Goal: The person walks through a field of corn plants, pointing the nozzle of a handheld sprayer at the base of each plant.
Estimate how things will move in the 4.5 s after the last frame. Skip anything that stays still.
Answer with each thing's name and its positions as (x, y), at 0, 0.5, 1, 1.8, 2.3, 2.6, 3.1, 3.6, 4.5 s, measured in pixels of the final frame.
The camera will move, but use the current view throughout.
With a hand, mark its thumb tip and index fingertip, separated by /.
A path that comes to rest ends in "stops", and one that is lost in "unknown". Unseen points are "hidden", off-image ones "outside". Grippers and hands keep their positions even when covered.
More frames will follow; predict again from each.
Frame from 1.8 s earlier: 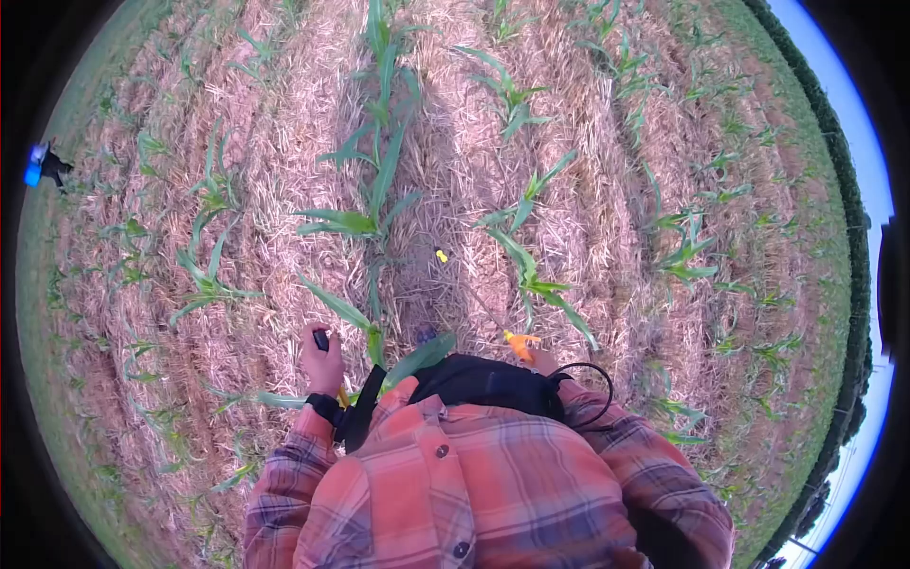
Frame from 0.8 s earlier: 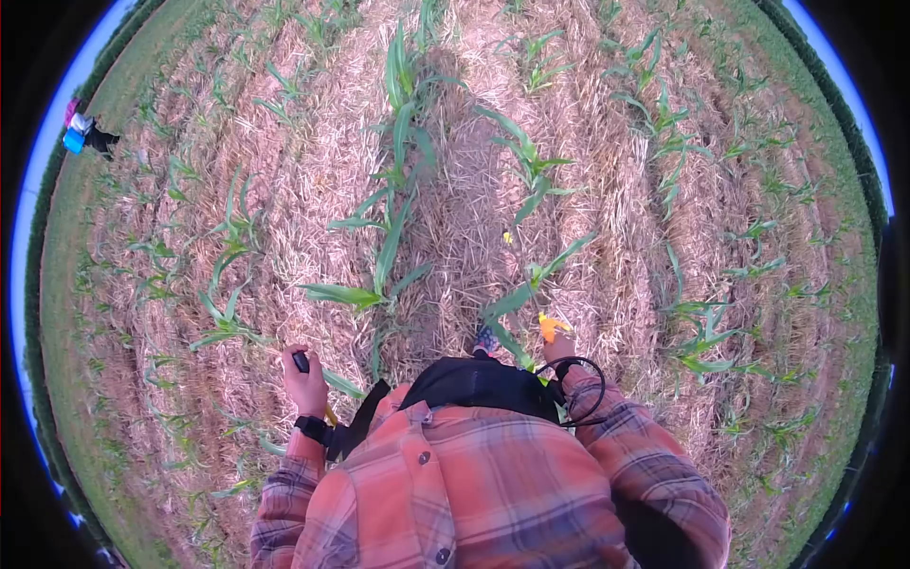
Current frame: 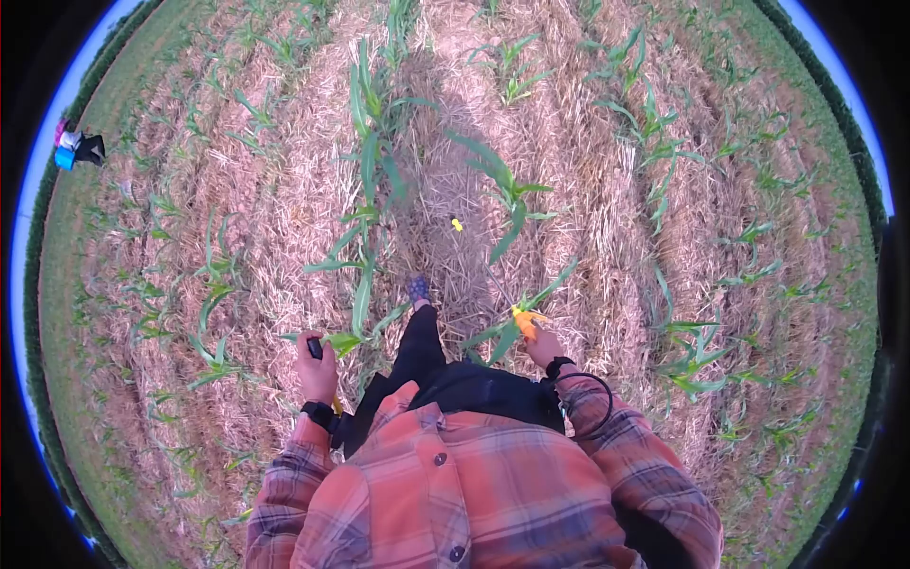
spray wand with orange handle and yellow nozzle: (523, 321) (545, 237) (499, 205) (512, 148) (579, 138) (531, 104) (455, 59) (485, 46) (547, 26)
yellow sprayer pump lever with black grip: (316, 349) (231, 264) (290, 213) (328, 106) (337, 38) (361, 50) (347, 32) (370, 5) outside
left hand: (327, 345)/(321, 339) (248, 254)/(238, 249) (299, 209)/(293, 205) (339, 104)/(335, 100) (353, 39)/(348, 35) (369, 51)/(364, 46) (356, 32)/(353, 30) (378, 5)/(373, 3) outside
right hand: (527, 337)/(528, 335) (540, 250)/(548, 255) (497, 218)/(507, 222) (513, 157)/(519, 163) (574, 143)/(579, 152) (532, 110)/(538, 117) (465, 60)/(467, 64) (492, 48)/(496, 53) (544, 27)/(550, 32)

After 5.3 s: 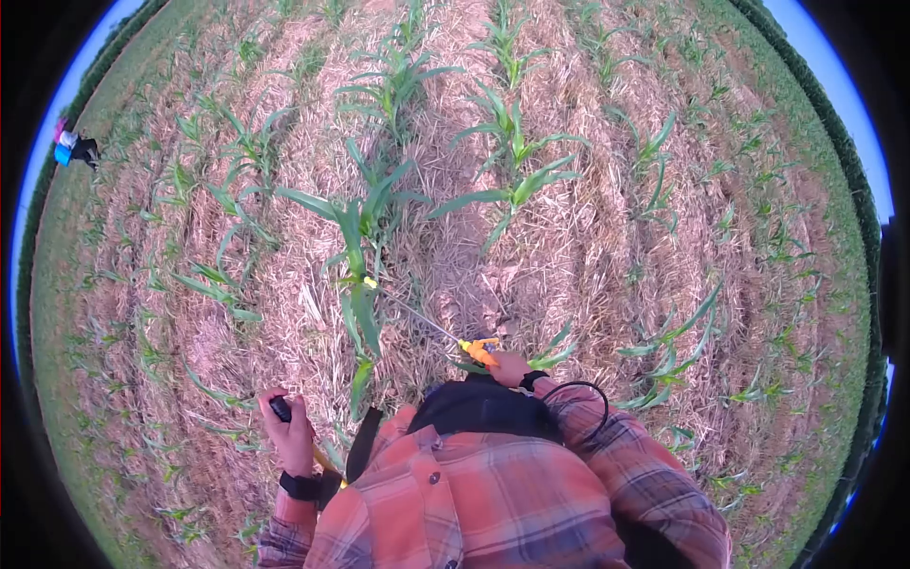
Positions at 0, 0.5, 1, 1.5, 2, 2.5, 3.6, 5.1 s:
spray wand with orange handle and yellow nozzle: (475, 350) (570, 336) (607, 331) (512, 242) (477, 197) (517, 163) (489, 110) (465, 49)
yellow sprayer pump lever with black grip: (282, 410) (361, 302) (340, 230) (344, 182) (308, 155) (302, 140) (370, 50) outside
left hand: (299, 397)/(286, 392) (372, 301)/(366, 292) (358, 228)/(349, 217) (353, 180)/(348, 176) (320, 155)/(316, 150) (311, 138)/(306, 134) (380, 52)/(375, 48) outside
right hand: (488, 367)/(489, 363) (573, 350)/(575, 349) (606, 346)/(609, 351) (517, 254)/(520, 253) (484, 209)/(487, 211) (515, 170)/(522, 176) (496, 115)/(499, 119) (470, 50)/(474, 54)

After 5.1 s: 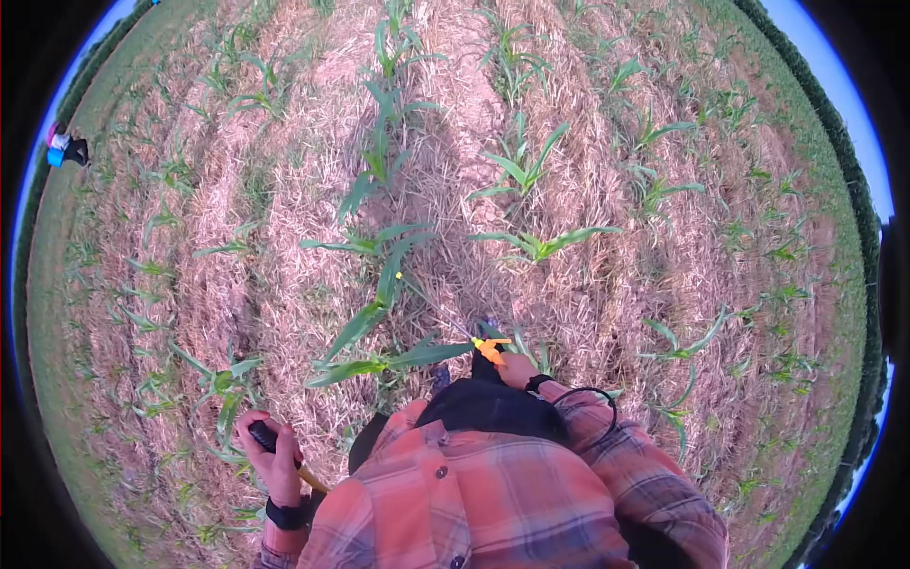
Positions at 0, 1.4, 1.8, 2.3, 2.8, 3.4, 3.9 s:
spray wand with orange handle and yellow nozzle: (486, 349) (504, 218) (499, 185) (555, 140) (513, 112) (507, 86) (539, 67)
yellow sprayer pump lever with black grip: (266, 437) (372, 187) (348, 126) (363, 109) (380, 60) outside (403, 13)
left hand: (285, 422)/(266, 413) (382, 185)/(375, 180) (362, 126)/(355, 121) (372, 108)/(368, 104) (388, 60)/(384, 56) outside (410, 14)/(406, 12)
right hand: (497, 364)/(501, 362) (514, 231)/(516, 233) (509, 195)/(511, 198) (553, 147)/(559, 154) (519, 118)/(521, 123) (517, 91)/(516, 95) (538, 69)/(544, 75)

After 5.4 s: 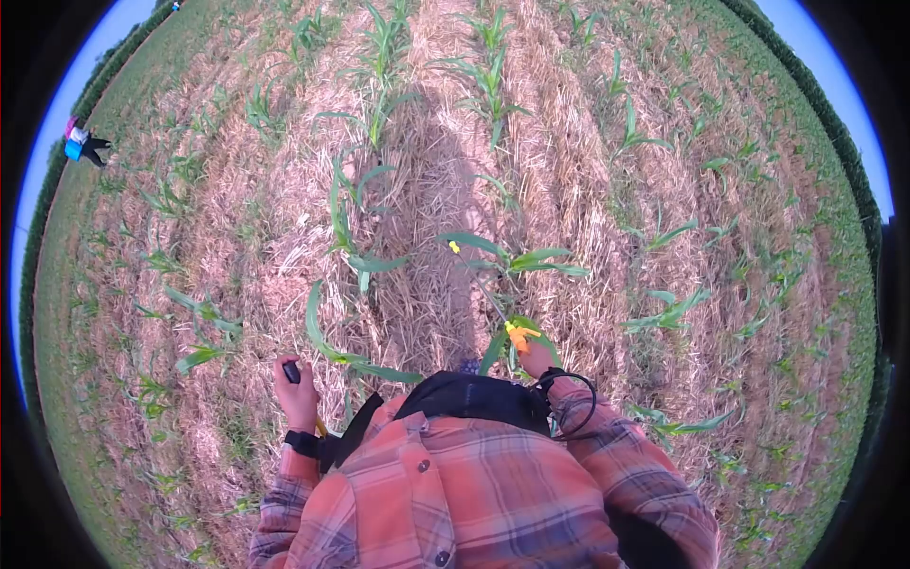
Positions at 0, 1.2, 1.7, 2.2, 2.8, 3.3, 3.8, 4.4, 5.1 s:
spray wand with orange handle and yellow nozzle: (516, 334) (440, 227) (454, 197) (535, 176) (496, 142) (467, 105) (502, 92) (457, 72) (504, 55)
yellow sprayer pump lever with black grip: (291, 373) (281, 216) (274, 190) (310, 121) (340, 99) (341, 62) (326, 52) (337, 38) (381, 4)
left hand: (306, 366)/(298, 361) (292, 212)/(285, 207) (288, 186)/(280, 182) (323, 119)/(316, 115) (351, 99)/(344, 96) (353, 61)/(347, 60) (336, 50)/(330, 50) (347, 37)/(340, 36) (389, 6)/(384, 3)
right hand: (518, 351)/(522, 354) (450, 241)/(451, 238) (460, 207)/(463, 204) (531, 181)/(537, 188) (497, 147)/(503, 152) (471, 109)/(474, 114) (500, 97)/(504, 104) (461, 73)/(467, 77) (505, 56)/(509, 61)

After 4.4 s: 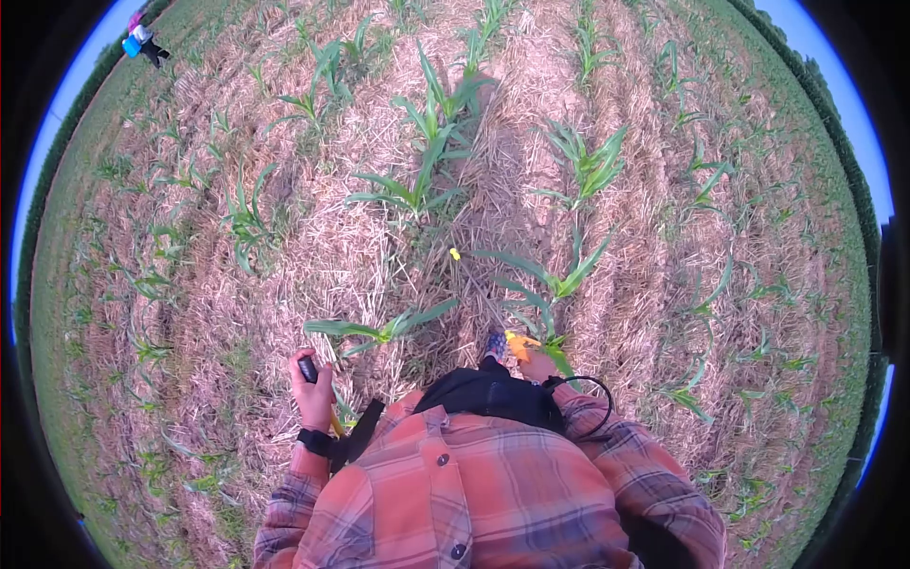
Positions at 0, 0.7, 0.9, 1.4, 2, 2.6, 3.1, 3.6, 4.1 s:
spray wand with orange handle and yellow nozzle: (516, 344) (598, 310) (612, 305) (568, 236) (542, 177) (612, 158) (615, 143) (571, 110) (594, 100)
yellow sprayer pump lever with black grip: (309, 370) (408, 250) (419, 229) (413, 148) (410, 102) (472, 46) (498, 35) (496, 30) (486, 11)
left hand: (328, 365)/(313, 352) (426, 252)/(416, 238) (434, 230)/(425, 216) (428, 150)/(421, 141) (426, 105)/(419, 97) (484, 52)/(478, 45) (509, 41)/(502, 34) (504, 35)/(499, 29) (495, 16)/(490, 12)
right hand: (521, 359)/(527, 358) (597, 321)/(598, 325) (607, 315)/(610, 320) (570, 247)/(572, 249) (549, 187)/(550, 190) (609, 162)/(611, 170) (613, 148)/(614, 154) (579, 117)/(577, 120) (595, 104)/(598, 110)

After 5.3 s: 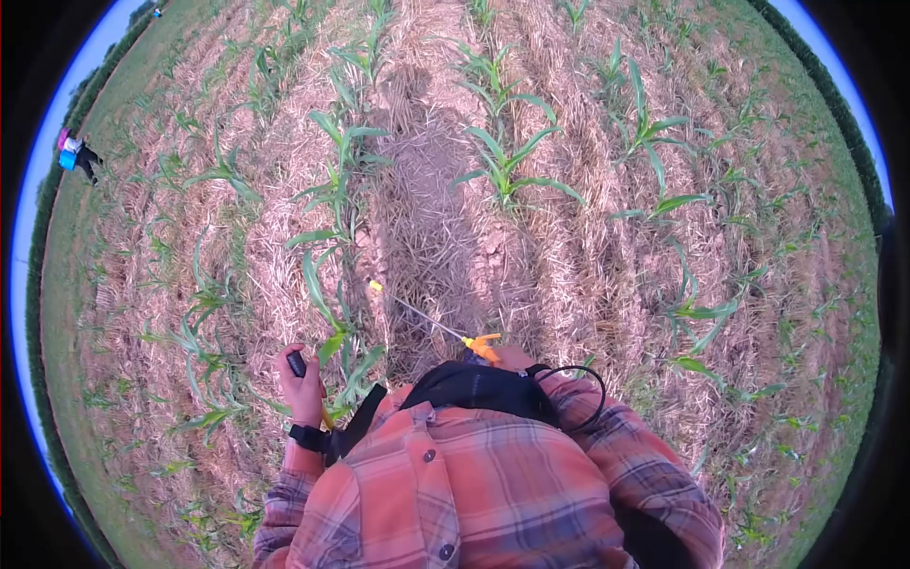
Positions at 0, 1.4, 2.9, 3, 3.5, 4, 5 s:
spray wand with orange handle and yellow nozzle: (479, 346) (446, 230) (463, 120) (457, 120) (487, 94) (497, 77) (480, 36)
yellow sprayer pump lever with black grip: (297, 364) (286, 201) (332, 75) (332, 71) (326, 47) (321, 44) outside
left hand: (314, 360)/(301, 348) (301, 197)/(293, 190) (345, 74)/(338, 69) (343, 71)/(336, 66) (338, 46)/(332, 43) (333, 43)/(327, 40) outside
right hand: (490, 365)/(488, 355) (459, 243)/(461, 240) (473, 126)/(474, 130) (469, 127)/(469, 130) (488, 100)/(493, 103) (497, 81)/(504, 87) (485, 39)/(487, 43)

